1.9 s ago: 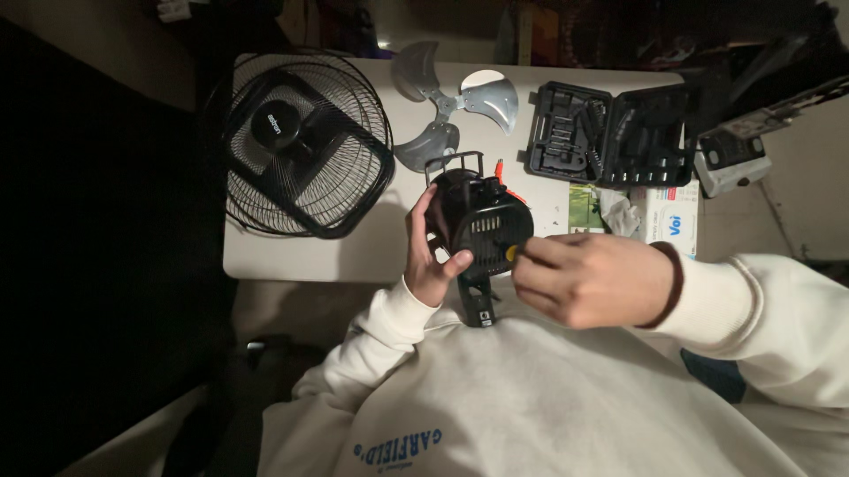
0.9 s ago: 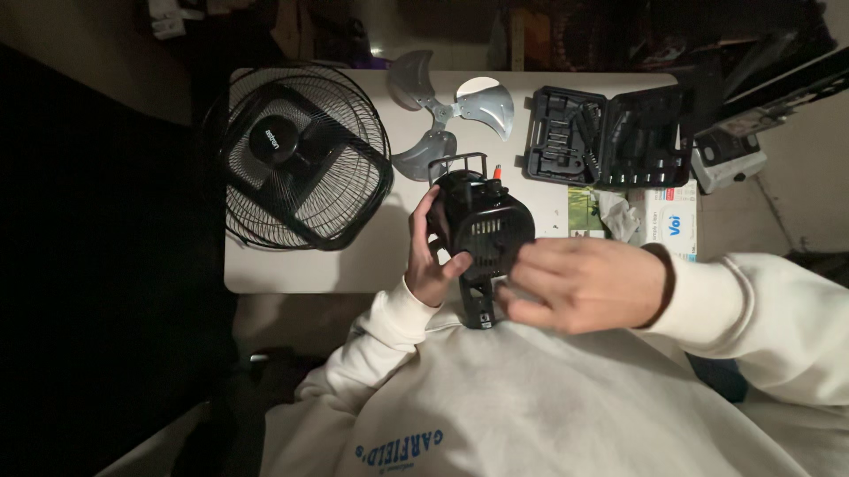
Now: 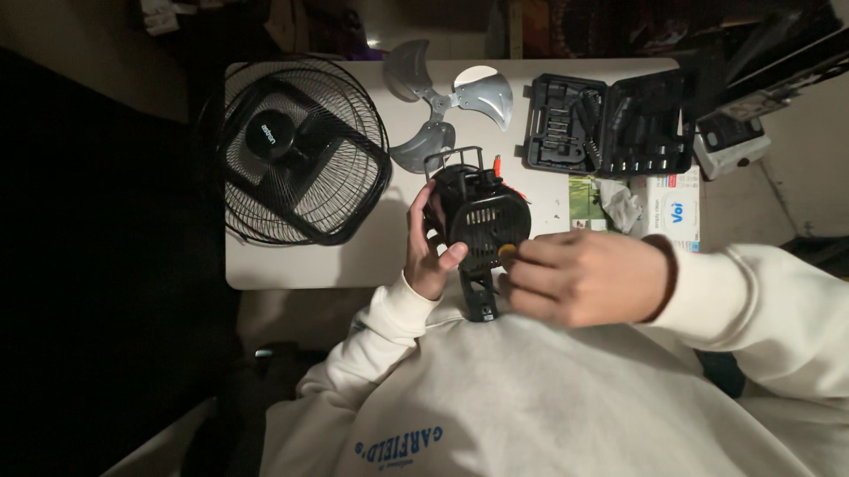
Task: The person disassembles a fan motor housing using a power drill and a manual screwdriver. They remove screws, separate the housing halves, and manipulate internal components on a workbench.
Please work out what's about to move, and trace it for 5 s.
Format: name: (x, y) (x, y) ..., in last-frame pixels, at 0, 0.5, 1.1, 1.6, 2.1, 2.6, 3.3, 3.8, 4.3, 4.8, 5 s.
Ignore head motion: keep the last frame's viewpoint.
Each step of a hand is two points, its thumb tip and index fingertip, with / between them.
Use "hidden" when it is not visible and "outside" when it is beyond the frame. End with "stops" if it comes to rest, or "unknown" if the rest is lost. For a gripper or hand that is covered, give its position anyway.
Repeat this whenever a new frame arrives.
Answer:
black fan motor housing: (478, 223) (470, 224) (481, 227) (486, 227) (469, 224) (475, 211) (445, 226) (432, 237) (439, 238) (466, 243) (479, 257)
yellow-handled screwdriver: (508, 250) (576, 234) (535, 250) (544, 256) (556, 244) (542, 239) (551, 276) (549, 244) stops
left hand: (459, 249)/(435, 181) (448, 249)/(430, 186) (444, 253)/(444, 184) (423, 217)/(443, 181) (441, 250)/(457, 198) (408, 230)/(443, 187) (402, 222)/(433, 202) (441, 237)/(460, 217) (448, 232)/(481, 215) (458, 228)/(488, 204) (459, 240)/(487, 214)
right hand: (535, 292)/(523, 282) (541, 231)/(527, 204) (486, 276)/(511, 190) (492, 278)/(523, 194) (517, 275)/(530, 185) (492, 259)/(512, 203) (520, 262)/(521, 244) (548, 252)/(553, 247) (545, 232)/(542, 226) (558, 224)/(570, 221) (553, 249)/(566, 242)

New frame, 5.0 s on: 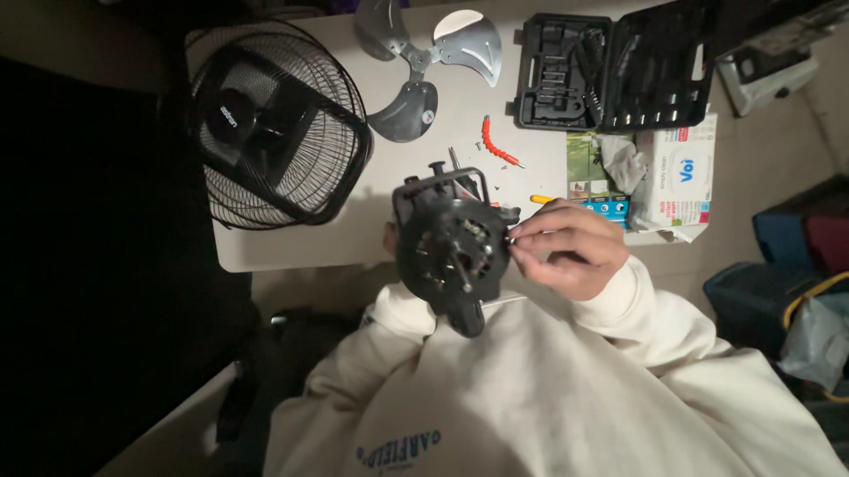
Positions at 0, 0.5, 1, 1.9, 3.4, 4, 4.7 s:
black fan motor housing: (448, 245) (447, 263) (451, 259) (455, 224) (414, 215) (437, 231) (462, 262)
small metal screw: (512, 240) (507, 284) (499, 282) hidden hidden hidden hidden
left hand: (424, 228)/(456, 195) (410, 240)/(449, 208) (402, 236)/(446, 207) (392, 207)/(437, 184) (384, 202)/(430, 176) (388, 207)/(449, 183) (388, 234)/(467, 219)
right hand: (517, 245)/(529, 239) (512, 287)/(523, 284) (506, 286)/(517, 283) (512, 242)/(514, 224) (543, 179)/(538, 175) (563, 190)/(568, 185) (491, 279)/(491, 267)

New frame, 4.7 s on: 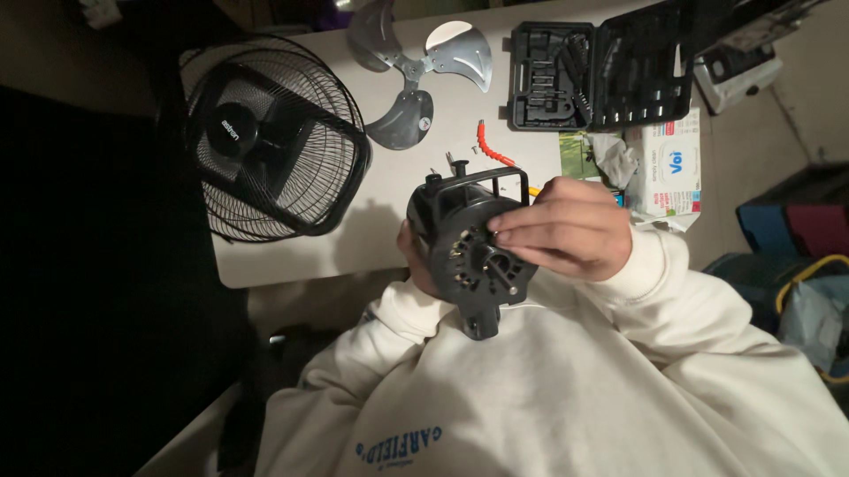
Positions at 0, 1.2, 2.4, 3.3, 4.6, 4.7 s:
black fan motor housing: (471, 245) (476, 238) (444, 232) (470, 235) (472, 225) (472, 224)
yellow-handled screwdriver: (535, 191) hidden (537, 187) (566, 207) (557, 227) (545, 219)
left hand: (397, 220)/(475, 203) (403, 206)/(477, 187) (384, 215)/(445, 195) (399, 209)/(470, 188) (399, 201)/(470, 173) (399, 201)/(468, 174)
right hand: (505, 246)/(506, 232) (510, 236)/(503, 220) (544, 191)/(546, 181) (531, 224)/(543, 189) (539, 240)/(563, 215) (544, 234)/(584, 216)

